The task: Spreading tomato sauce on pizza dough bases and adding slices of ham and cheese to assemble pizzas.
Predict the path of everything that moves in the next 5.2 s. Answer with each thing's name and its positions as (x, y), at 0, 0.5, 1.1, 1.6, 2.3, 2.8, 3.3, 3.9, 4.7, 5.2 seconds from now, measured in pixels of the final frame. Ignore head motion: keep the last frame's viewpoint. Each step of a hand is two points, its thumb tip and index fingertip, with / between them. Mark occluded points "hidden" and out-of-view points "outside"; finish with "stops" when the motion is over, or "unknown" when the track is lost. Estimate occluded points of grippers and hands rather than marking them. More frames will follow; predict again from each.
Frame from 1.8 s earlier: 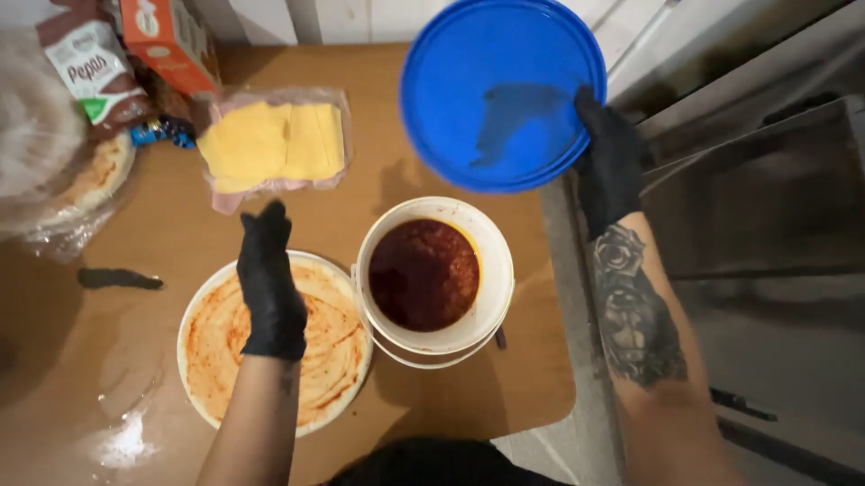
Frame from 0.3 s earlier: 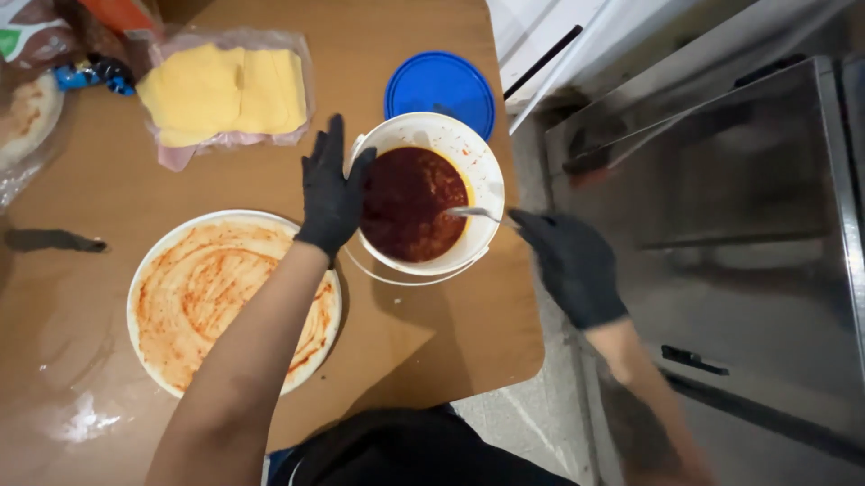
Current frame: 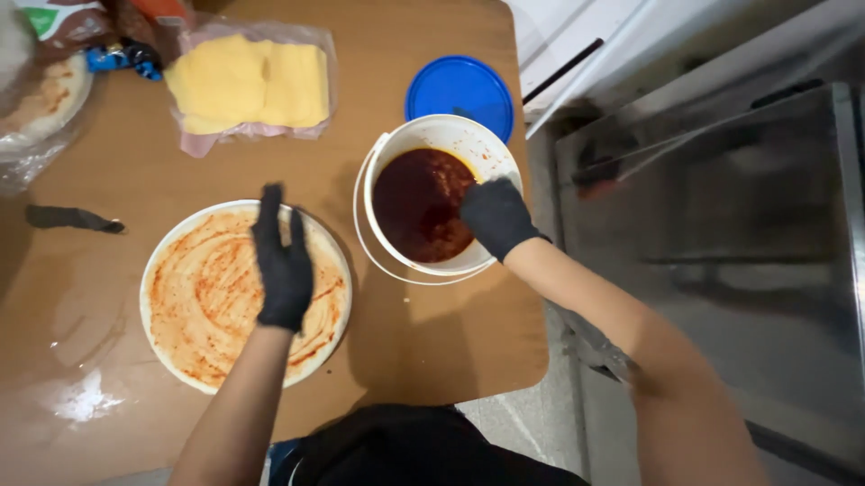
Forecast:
metal spoon: (477, 221) (433, 225) (439, 214) (441, 215) (330, 239) (284, 252) (410, 181) (403, 209) (393, 243) (406, 230)
left hand: (292, 214)/(275, 188) (142, 291)/(136, 285) (158, 287)/(153, 284) (190, 345)/(139, 317) (201, 332)/(159, 308) (211, 331)/(171, 307) (195, 335)/(163, 308) stops
right hand: (484, 202)/(476, 209) (436, 221)/(453, 229) (454, 220)/(458, 216) (451, 223)/(454, 229) (353, 252)/(357, 238) (320, 294)/(297, 259) (441, 209)/(438, 188) (454, 215)/(458, 207) (402, 252)/(411, 247) (428, 248)/(426, 243)

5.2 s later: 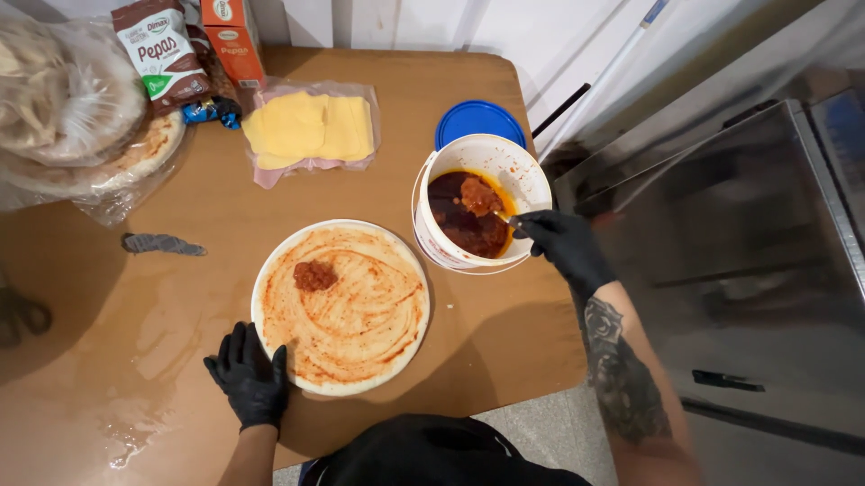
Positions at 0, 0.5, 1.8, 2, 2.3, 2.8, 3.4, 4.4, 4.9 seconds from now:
metal spoon: (497, 212) (487, 216) (493, 168) (490, 180) (485, 199) (476, 231) (479, 221) (346, 262) (319, 295)
left hand: (283, 348)/(253, 326) (281, 346)/(256, 326) (263, 348)/(253, 328) (264, 347)/(255, 327) (266, 349)/(256, 328) (265, 349)/(256, 328) (267, 351)/(257, 330) stops
right hand: (521, 222)/(513, 222) (511, 233)/(510, 226) (514, 183)/(505, 170) (500, 184)/(501, 183) (499, 236)/(496, 236) (489, 233)/(487, 231) (505, 234)/(498, 225) (384, 283)/(363, 266) (351, 312)/(333, 295)

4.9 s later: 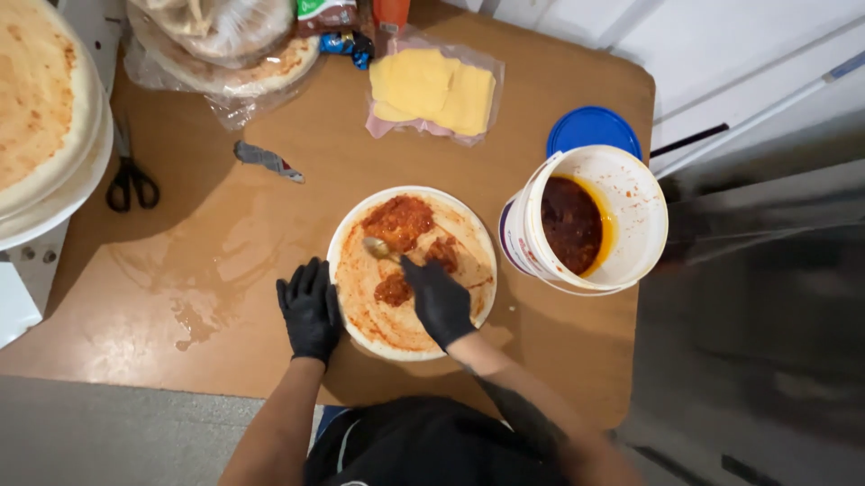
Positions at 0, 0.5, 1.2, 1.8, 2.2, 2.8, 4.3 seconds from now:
metal spoon: (391, 254) (414, 217) (401, 306) (397, 323) (421, 325) (456, 320) (460, 235)
right hand: (415, 280)/(403, 259) (439, 246)/(422, 222) (434, 316)/(416, 306) (437, 329)/(413, 320) (460, 332)/(435, 322) (486, 335)/(473, 324) (461, 264)/(469, 243)

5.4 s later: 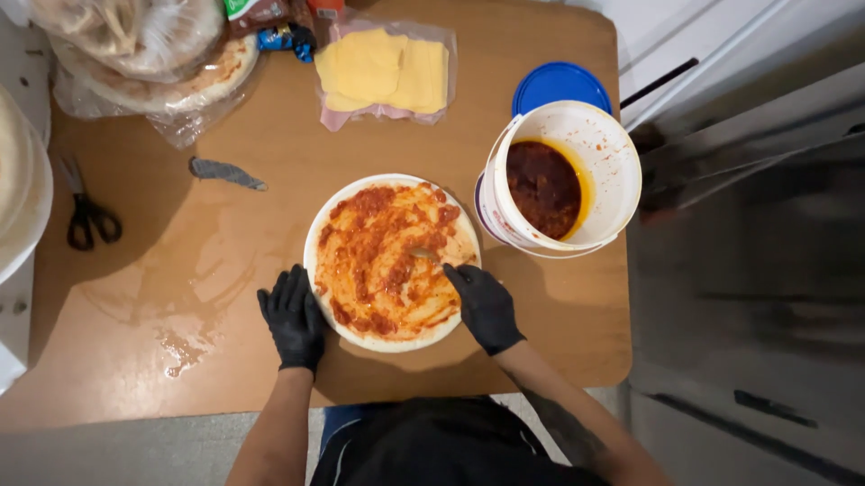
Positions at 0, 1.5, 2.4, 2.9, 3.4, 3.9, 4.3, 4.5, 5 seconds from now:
metal spoon: (435, 261) (453, 210) (462, 244) (452, 285) (480, 280) (474, 265) (469, 252) (455, 239) (446, 243)
right hand: (463, 292)/(444, 267) (473, 258)/(464, 220) (486, 283)/(475, 257) (470, 306)/(467, 295) (502, 301)/(501, 292) (497, 277)/(494, 270) (490, 268)/(487, 261) (474, 261)/(473, 255) (461, 258)/(460, 253)

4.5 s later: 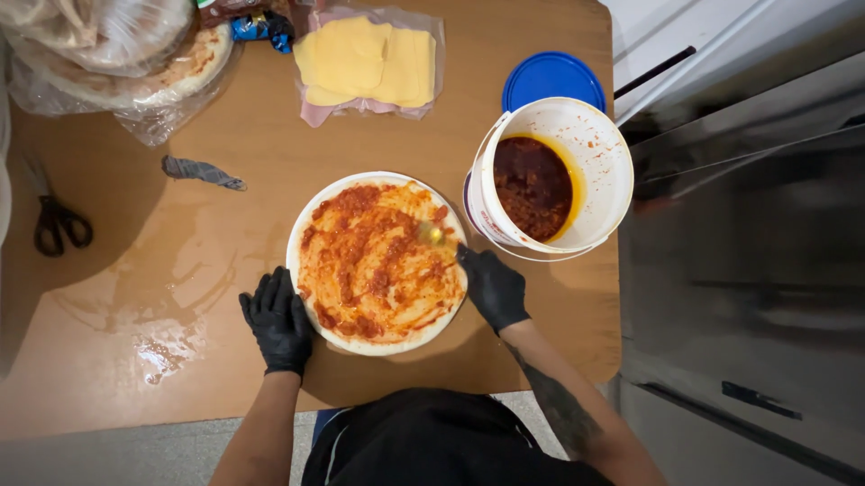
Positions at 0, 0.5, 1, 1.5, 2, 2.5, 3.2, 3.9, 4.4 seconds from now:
metal spoon: (443, 239) (434, 243) (451, 304) (442, 318) (384, 318) (354, 287) (376, 318) (458, 302) (455, 296)
right hand: (463, 261)/(462, 255) (449, 259)/(449, 253) (472, 317)/(467, 310) (464, 327)/(462, 322) (413, 321)/(403, 312) (373, 292)/(372, 287) (398, 318)/(393, 315) (482, 310)/(481, 307) (475, 309)/(473, 305)

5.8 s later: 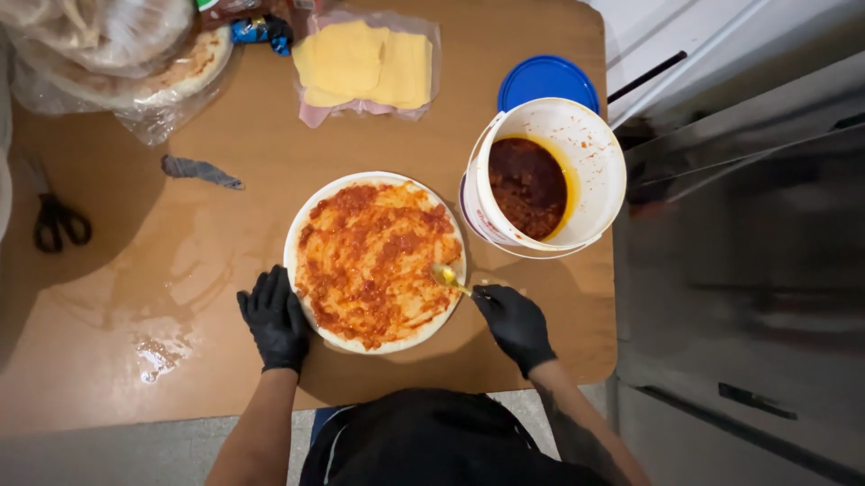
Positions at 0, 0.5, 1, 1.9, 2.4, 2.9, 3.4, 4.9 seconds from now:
metal spoon: (458, 285) (444, 283) (437, 309) (395, 250) (426, 242) (449, 277) (451, 287) (445, 295)
left hand: (292, 295)/(285, 269) (292, 297)/(284, 271) (291, 294)/(282, 269) (292, 297)/(284, 273) (292, 296)/(283, 271) (288, 299)/(282, 274) (252, 325)/(275, 305) (1, 355)/(70, 318)
right hand: (478, 295)/(476, 289) (465, 302)/(459, 292) (452, 321)/(457, 320) (409, 264)/(415, 256) (435, 251)/(443, 255) (467, 291)/(471, 290) (474, 313)/(468, 298) (459, 323)/(454, 300)

